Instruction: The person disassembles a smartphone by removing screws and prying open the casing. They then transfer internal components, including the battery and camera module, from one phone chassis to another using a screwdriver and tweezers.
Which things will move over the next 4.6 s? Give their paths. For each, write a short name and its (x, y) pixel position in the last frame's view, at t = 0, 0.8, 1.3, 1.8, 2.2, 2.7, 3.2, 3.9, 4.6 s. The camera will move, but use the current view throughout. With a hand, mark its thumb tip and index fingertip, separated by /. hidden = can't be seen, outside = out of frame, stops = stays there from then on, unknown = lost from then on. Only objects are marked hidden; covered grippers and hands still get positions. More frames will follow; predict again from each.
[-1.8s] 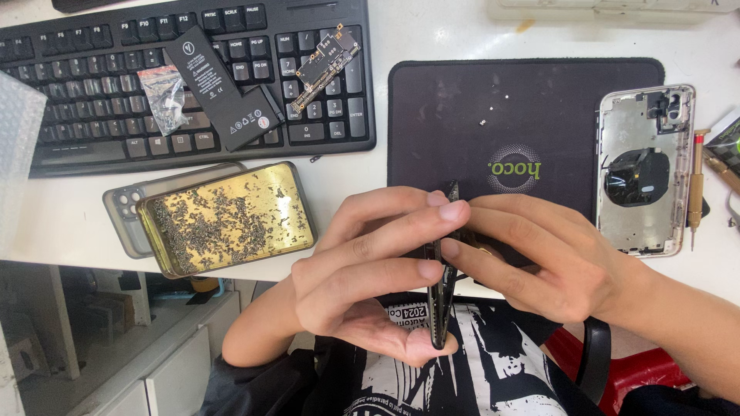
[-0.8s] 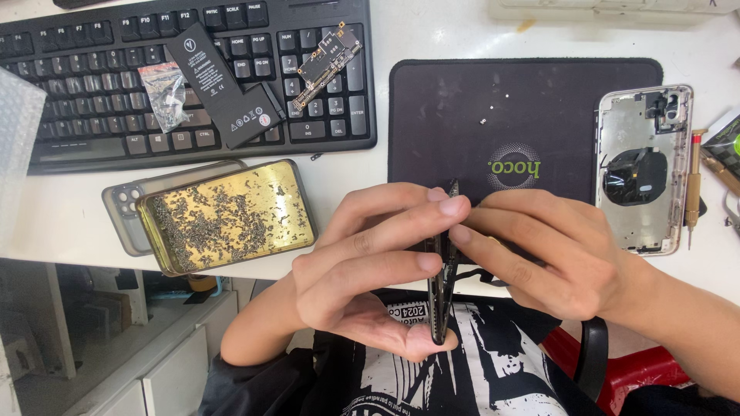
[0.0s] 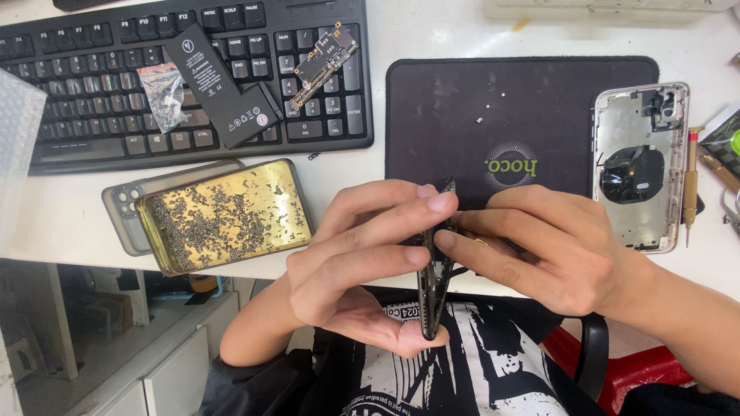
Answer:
phone chassis with blue-ringed coil: (435, 266) (474, 235) (487, 234) (487, 234) (487, 234) (487, 234) (483, 238) stops
gold precision screwdriver: hidden (645, 173) (636, 118) (602, 140) (523, 141) (507, 146) (489, 215) (499, 205) (495, 218)
left hand: (449, 338)/(420, 244) (493, 330)/(503, 312) (467, 250)/(458, 223) (452, 231)/(447, 187) (448, 234)/(443, 196) (444, 236)/(438, 198) (433, 237)/(443, 201) (430, 242)/(439, 204) (452, 236)/(451, 190)
right hand: (465, 248)/(440, 229) (650, 177)/(725, 118) (660, 101)/(682, 44) (600, 114)/(568, 61) (493, 135)/(499, 121) (485, 132)/(486, 122) (474, 196)/(462, 181) (481, 196)/(468, 175) (490, 221)/(475, 189)

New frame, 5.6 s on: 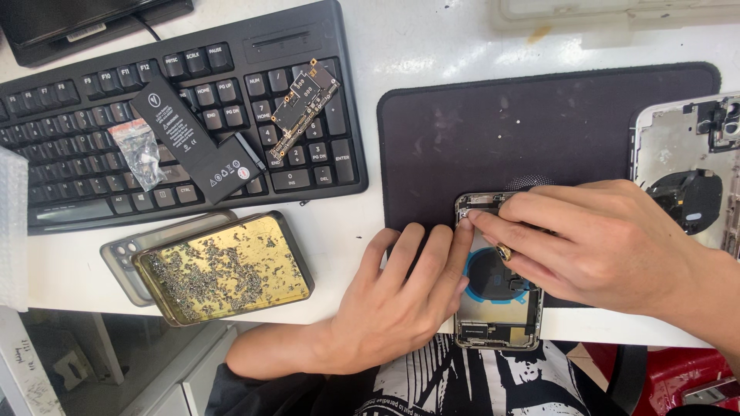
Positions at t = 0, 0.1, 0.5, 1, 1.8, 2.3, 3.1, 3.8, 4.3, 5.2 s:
phone chassis with blue-ringed coil: (498, 276) (498, 277) (502, 278) (502, 284) (497, 279) (497, 272) (497, 268) (490, 256) (488, 256) (626, 271)
gold precision screwdriver: (506, 251) (506, 251) (501, 249) (485, 256) (490, 248) (528, 240) (555, 234) (529, 281) (531, 290) hidden
left hand: (459, 282)/(459, 226) (459, 281)/(460, 225) (466, 287)/(460, 245) (465, 288)/(455, 248) (460, 283)/(450, 238) (461, 284)/(458, 236) (451, 270)/(451, 244) (429, 272)/(444, 244) (421, 267)/(443, 230) (516, 233)/(482, 232)
right hand: (506, 259)/(481, 218) (505, 258)/(483, 220) (498, 237)/(475, 217) (490, 239)/(474, 219) (480, 243)/(472, 215) (508, 234)/(499, 206) (522, 249)/(539, 186) (456, 307)/(486, 245) (464, 301)/(488, 251) (668, 305)/(577, 203)

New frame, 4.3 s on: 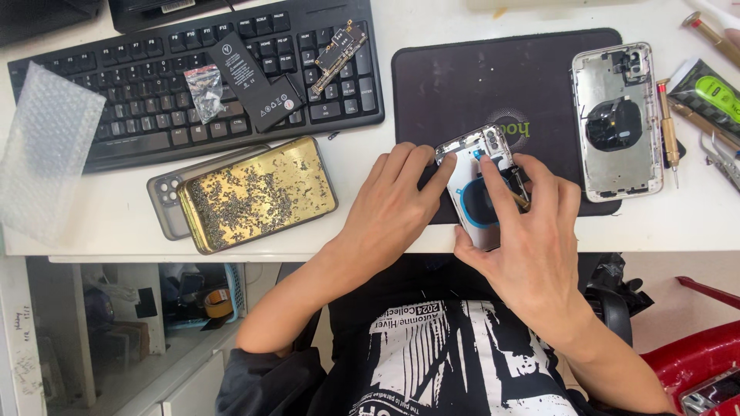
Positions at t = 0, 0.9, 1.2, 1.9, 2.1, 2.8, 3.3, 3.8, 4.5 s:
phone chassis with blue-ringed coil: (482, 187) (579, 179) (579, 183) (572, 187) (525, 192) (492, 188) (495, 185) (491, 188) (488, 181)
gold precision screwdriver: (518, 198) hidden hidden hidden (576, 191) (591, 210) (600, 222) (582, 116) (565, 107)
left hand: (430, 198)/(447, 153) (499, 120)/(476, 121) (494, 119)/(470, 121) (495, 116)/(472, 121) (490, 148)/(482, 144) (431, 196)/(458, 143) (443, 195)/(462, 151) (454, 195)/(456, 166) (450, 194)/(454, 160)
right hand: (467, 230)/(482, 162) (614, 181)/(545, 149) (630, 177)/(546, 154) (612, 182)/(556, 147) (537, 224)/(534, 161) (451, 245)/(502, 177) (589, 248)/(577, 190) (617, 68)/(546, 98) (588, 69)/(531, 105)

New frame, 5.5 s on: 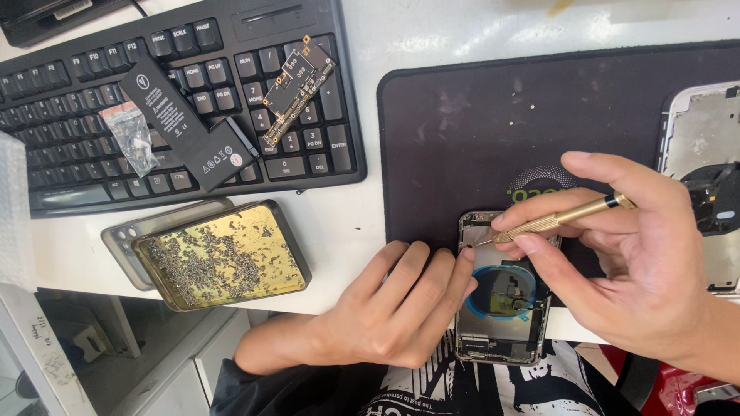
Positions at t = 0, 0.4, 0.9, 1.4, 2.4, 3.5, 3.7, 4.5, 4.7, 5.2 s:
phone chassis with blue-ringed coil: (505, 289) (504, 290) (501, 291) (499, 290) (510, 321) (511, 298) (509, 295) (502, 289) stops
gold precision screwdriver: (555, 221) (547, 220) (542, 225) (572, 218) outside (697, 117) (696, 122) (638, 69) (645, 67) (655, 139)
left hand: (468, 282)/(463, 250) (467, 282)/(460, 248) (464, 286)/(460, 256) (466, 278)/(456, 253) (466, 128)/(464, 115) (471, 299)/(473, 268) (468, 297)/(473, 257) (465, 295)/(461, 246) stops
right hand: (530, 244)/(568, 155) (527, 243)/(563, 158) (526, 246)/(551, 166) (546, 235)/(600, 154) (732, 146)/(700, 134) (659, 117)/outside (656, 119)/outside (602, 72)/outside (604, 69)/outside (608, 148)/(711, 66)

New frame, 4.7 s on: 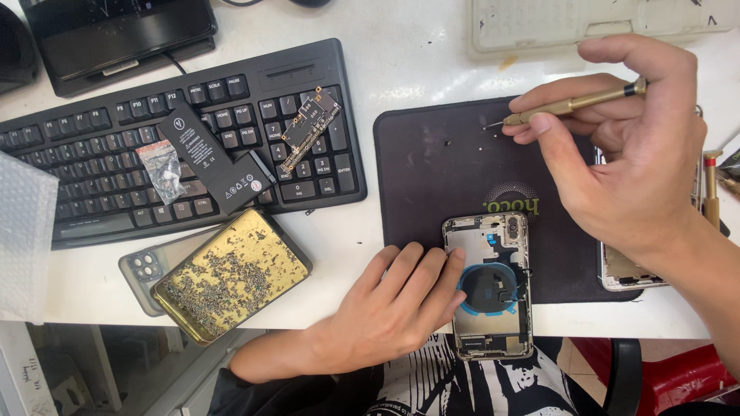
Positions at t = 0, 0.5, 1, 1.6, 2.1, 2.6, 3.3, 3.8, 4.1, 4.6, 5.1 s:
gold precision screwdriver: (567, 106) (583, 155) (575, 151) (575, 152) (503, 226) (494, 225) (490, 226) (475, 245) (461, 239) (460, 250) (457, 246)
left hand: (458, 295)/(451, 251) (457, 294)/(452, 250) (456, 294)/(452, 251) (456, 293)/(450, 250) (451, 292)/(448, 247) (450, 292)/(449, 248) (449, 293)/(446, 249) (448, 294)/(443, 253) (448, 295)/(443, 256) stops
right hand: (543, 109)/(590, 49) (555, 164)/(605, 104) (547, 161)/(592, 99) (548, 165)/(601, 94) (487, 237)/(495, 182) (479, 233)/(485, 190) (481, 235)/(485, 185) (460, 259)/(436, 249) (453, 257)/(440, 239) (444, 252)/(433, 243) (459, 256)/(432, 239)

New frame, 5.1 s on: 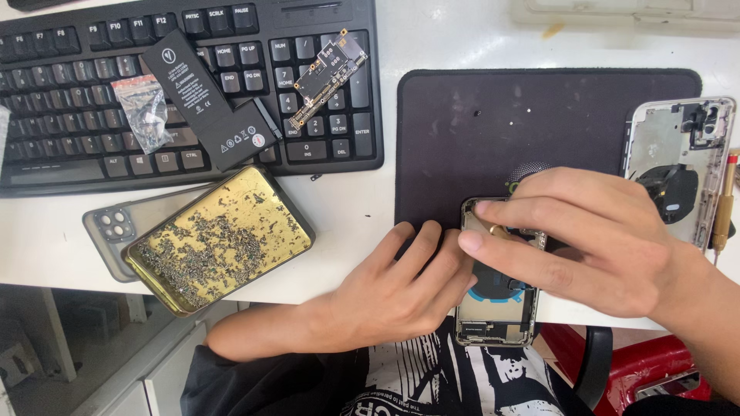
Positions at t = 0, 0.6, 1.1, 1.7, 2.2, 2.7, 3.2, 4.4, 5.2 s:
gold precision screwdriver: (495, 230) (497, 229) (644, 95) (609, 101) (596, 112) (592, 108) (590, 110) (520, 207) (513, 232)
tiny silver screw: (511, 122) (511, 122) (511, 122) (511, 123) (516, 170) (513, 165) (511, 166) hidden hidden
right hand: (492, 241)/(472, 220) (497, 240)/(469, 222) (609, 110)/(693, 48) (577, 110)/(656, 38) (578, 120)/(642, 29) (572, 115)/(635, 26) (571, 119)/(634, 30) (500, 219)/(517, 177) (487, 244)/(479, 231)

